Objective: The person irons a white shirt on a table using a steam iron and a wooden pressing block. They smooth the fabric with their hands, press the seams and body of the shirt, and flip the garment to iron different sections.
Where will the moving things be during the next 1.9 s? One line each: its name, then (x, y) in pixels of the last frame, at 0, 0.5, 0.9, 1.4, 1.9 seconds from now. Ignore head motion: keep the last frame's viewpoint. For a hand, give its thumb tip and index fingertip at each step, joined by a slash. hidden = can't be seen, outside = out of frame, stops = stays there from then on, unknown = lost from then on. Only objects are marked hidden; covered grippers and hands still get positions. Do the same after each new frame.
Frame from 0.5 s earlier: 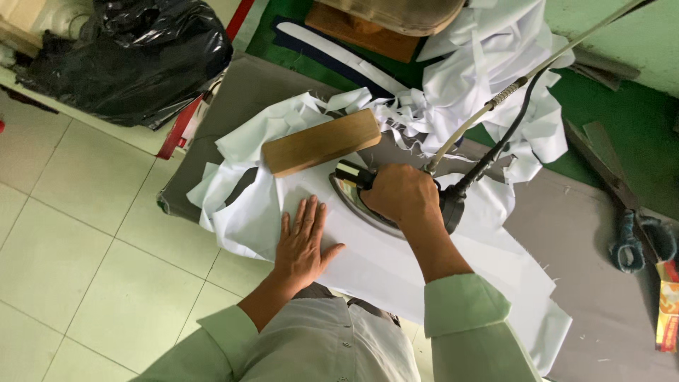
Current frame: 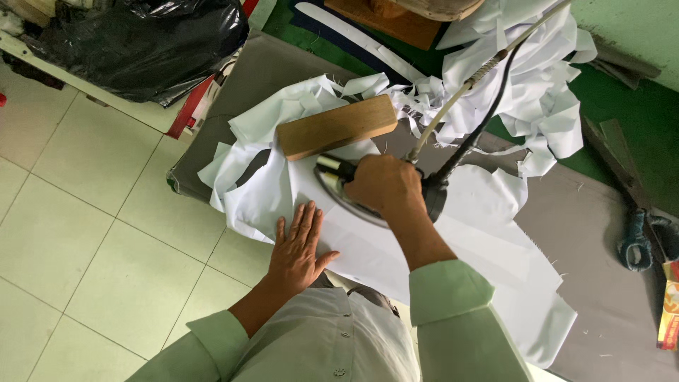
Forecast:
steam iron with black handle: (380, 191) (351, 231) (417, 250) (539, 286) (524, 336)
wooden pressing block: (337, 127) (337, 127) (342, 124) (396, 233) (360, 170)
left hand: (338, 255)/(320, 213) (288, 222)/(285, 198) (348, 147)/(360, 103) (396, 252)/(423, 232) (362, 189)/(379, 156)
right hand: (357, 186)/(368, 186) (327, 229)/(340, 232) (399, 244)/(404, 246) (535, 265)/(540, 275) (512, 330)/(513, 337)

